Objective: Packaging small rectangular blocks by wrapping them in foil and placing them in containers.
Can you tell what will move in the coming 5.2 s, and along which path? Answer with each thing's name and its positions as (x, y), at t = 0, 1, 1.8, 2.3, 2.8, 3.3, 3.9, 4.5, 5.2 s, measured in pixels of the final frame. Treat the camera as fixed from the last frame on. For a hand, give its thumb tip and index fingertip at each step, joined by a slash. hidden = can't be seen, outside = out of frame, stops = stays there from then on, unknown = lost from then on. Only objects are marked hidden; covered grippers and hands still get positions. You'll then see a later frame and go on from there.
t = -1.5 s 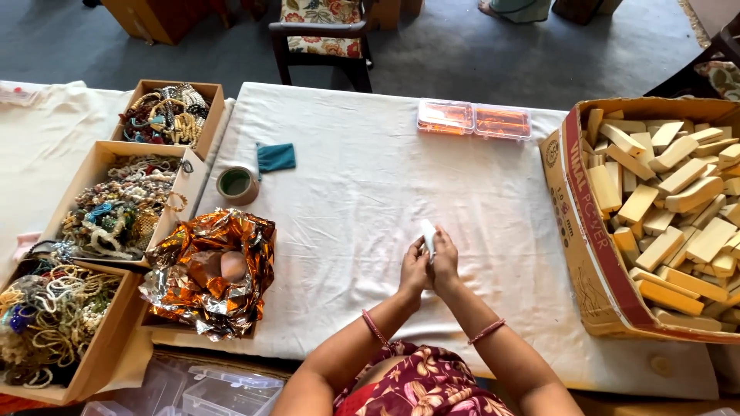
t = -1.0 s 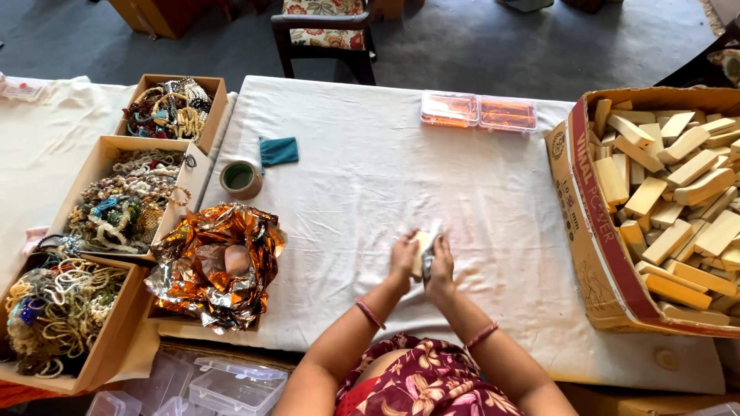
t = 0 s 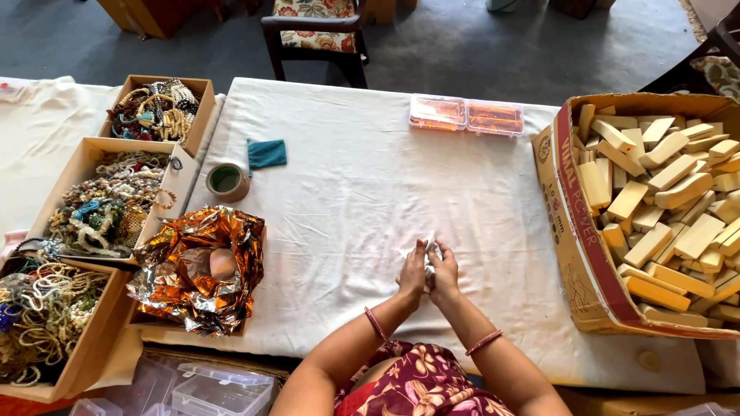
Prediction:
white wiping cloth: (431, 257) (417, 238) (401, 261) (426, 240) (425, 232) (452, 223) (449, 240) (408, 231) (402, 259)
left hand: (414, 241)/(429, 250) (398, 238)/(416, 236) (391, 229)/(405, 226) (398, 237)/(396, 226) (407, 233)/(421, 230) (427, 252)/(434, 246) (408, 253)/(411, 228) (401, 226)/(401, 218) (405, 237)/(394, 232)
right hand: (432, 252)/(432, 242) (419, 240)/(432, 214) (399, 277)/(390, 265) (421, 253)/(419, 240) (413, 251)/(424, 227) (441, 230)/(456, 216) (446, 243)/(449, 234) (413, 242)/(413, 224) (407, 244)/(393, 245)

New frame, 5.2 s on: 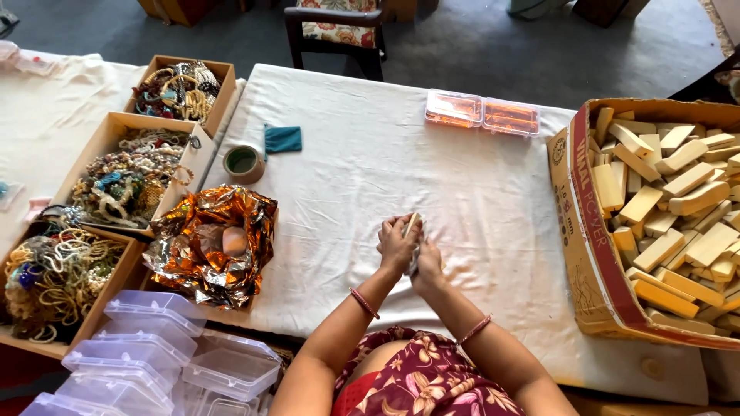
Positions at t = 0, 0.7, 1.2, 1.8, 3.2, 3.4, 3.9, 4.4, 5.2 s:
white wiping cloth: (416, 245) (401, 238) (398, 258) (417, 240) (421, 207) (408, 226) (416, 235) (405, 204) (401, 232)
pale rectangular wooden block: (409, 226) (397, 243) (388, 254) (382, 227) (370, 253) (376, 249) (392, 237) (393, 244) (404, 213)
pale rectangular wooden block: (438, 255) (438, 255) (438, 255) hidden (399, 231) (387, 263) stops
left hand: (420, 224)/(410, 219) (391, 235)/(404, 230) (382, 230)/(393, 230) (390, 236)/(381, 218) (402, 213)/(414, 217) (400, 222)/(394, 217) (410, 245)/(400, 228) (388, 229)/(398, 218) (397, 214)/(401, 201)
right hand: (423, 231)/(409, 231) (398, 250)/(414, 228) (406, 245)/(402, 233) (419, 244)/(425, 222) (420, 212)/(420, 206) (405, 233)/(407, 218) (411, 233)/(410, 233) (398, 219)/(418, 197) (403, 240)/(416, 216)

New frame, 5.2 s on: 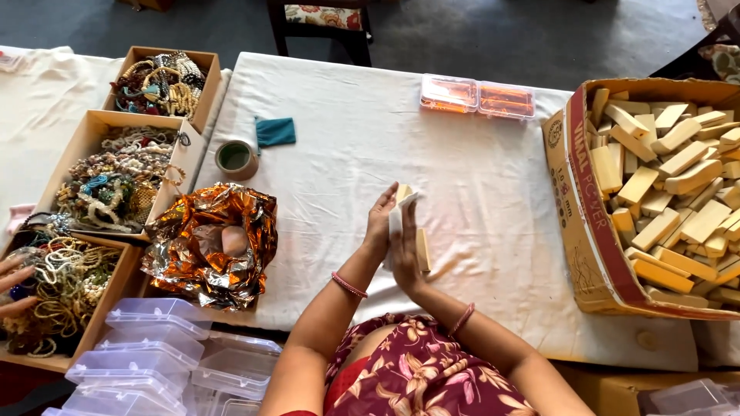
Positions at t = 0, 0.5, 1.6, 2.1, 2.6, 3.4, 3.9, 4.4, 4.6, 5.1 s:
white wiping cloth: (400, 215) (390, 242) (393, 223) (402, 216) (381, 254) (405, 226) (432, 219) (449, 218) (451, 217) (470, 205)
pale rectangular wooden block: (402, 196) (380, 197) (379, 249) (384, 238) (388, 230) (394, 224) (398, 229) (423, 223) (422, 218) (398, 221)
left hand: (395, 198)/(398, 184) (385, 199)/(379, 188) (358, 224)/(385, 235) (364, 217)/(389, 227) (359, 212)/(381, 217) (377, 216)/(399, 230) (402, 234)/(391, 214) (432, 249)/(419, 221) (428, 243)/(417, 222) (399, 240)/(389, 220)
right hand: (403, 223)/(415, 198) (398, 239)/(394, 218) (389, 246)/(376, 228) (410, 234)/(394, 212) (394, 269)/(389, 273) (413, 215)/(406, 203) (441, 220)/(438, 211) (457, 213)/(450, 203) (459, 212)/(451, 201) (479, 200)/(475, 189)

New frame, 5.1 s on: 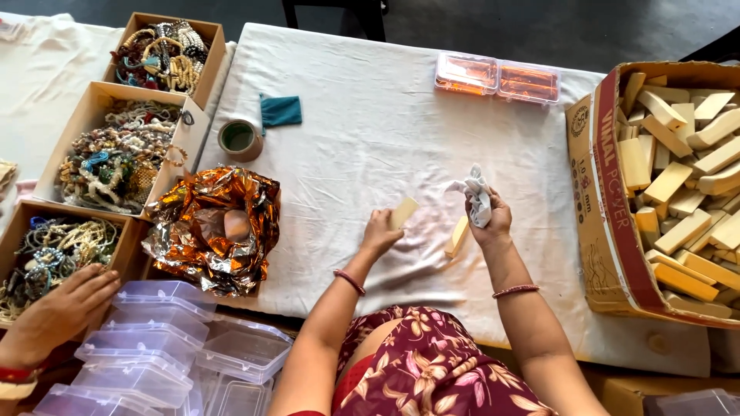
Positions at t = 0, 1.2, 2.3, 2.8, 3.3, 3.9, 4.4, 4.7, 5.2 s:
white wiping cloth: (478, 198) (394, 212) (422, 207) (422, 195) (414, 220) (455, 211) (399, 200) (394, 197) (403, 199)
pale rectangular wooden block: (402, 213) hidden (398, 225) (403, 219) (397, 231) (392, 219) hidden hidden hidden
left hand: (403, 231)/(394, 211) (376, 213)/(392, 220) (391, 215)/(398, 219) (395, 221)/(396, 214) (398, 223)/(397, 218) (428, 227)/(425, 219) (389, 191)/(399, 179) (384, 189)/(397, 173) (378, 195)/(414, 200)
right hand: (488, 193)/(484, 181) (393, 237)/(393, 214) (423, 219)/(410, 212) (436, 213)/(428, 199) (429, 225)/(419, 221) (441, 230)/(463, 206) (403, 228)/(402, 200) (395, 223)/(391, 193) (403, 228)/(402, 196)

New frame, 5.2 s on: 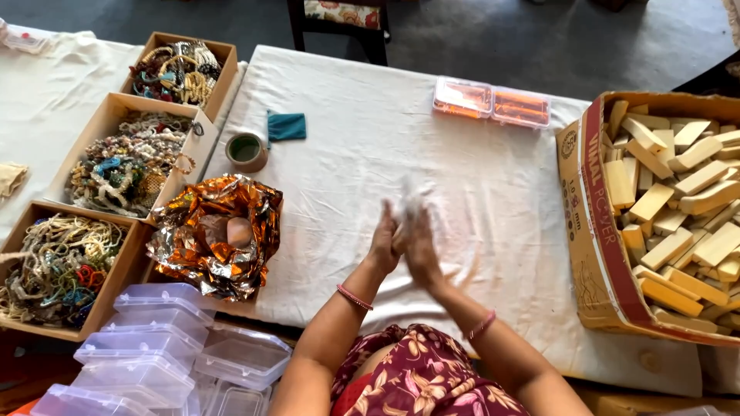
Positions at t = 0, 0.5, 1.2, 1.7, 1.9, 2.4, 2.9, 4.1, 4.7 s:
white wiping cloth: (408, 206) (423, 198) (418, 213) (436, 223) (434, 212) (420, 199) (439, 199) (422, 206) (423, 240)
pale rectangular wooden block: hidden (407, 235) (404, 229) (401, 225) (411, 229) (411, 230) (412, 232) (414, 245) (414, 251)
left hand: (384, 201)/(418, 206) (411, 217)/(417, 221) (409, 224)/(417, 230) (401, 240)/(400, 216) (408, 241)/(409, 225) (416, 213)/(424, 205) (408, 216)/(416, 209) (408, 211)/(424, 220) (424, 219)/(430, 237)
right hand: (407, 233)/(407, 203) (428, 208)/(421, 204) (406, 236)/(407, 214) (434, 232)/(433, 219) (441, 221)/(432, 206) (414, 212)/(419, 188) (455, 201)/(459, 187) (431, 212)/(428, 206) (435, 216)/(430, 211)

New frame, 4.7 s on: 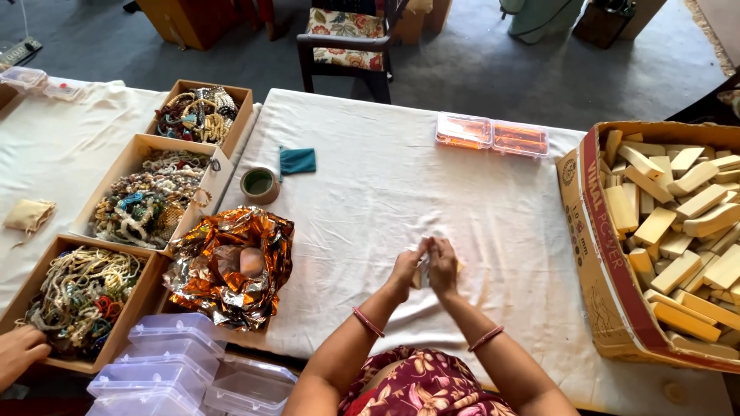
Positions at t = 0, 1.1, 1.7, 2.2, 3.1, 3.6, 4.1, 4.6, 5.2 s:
white wiping cloth: (424, 263) (420, 263) (434, 251) (398, 287) (414, 267) (417, 254) (423, 233) (432, 227) (413, 249)
pale rectangular wooden block: (416, 275) hidden hidden (391, 253) (399, 261) (408, 264) (418, 268) (424, 266) (402, 272)
left hand: (425, 243)/(432, 261) (416, 247)/(415, 242) (430, 256)/(434, 262) (385, 237)/(389, 237) (394, 245)/(402, 246) (412, 252)/(416, 236) (413, 240)/(431, 235) (419, 248)/(433, 250) (411, 284)/(394, 245)
right hand: (435, 239)/(430, 235) (424, 249)/(418, 247) (444, 237)/(440, 226) (412, 284)/(404, 273) (408, 270)/(410, 261) (413, 263)/(415, 239) (419, 237)/(421, 219) (433, 236)/(434, 231) (405, 262)/(408, 256)

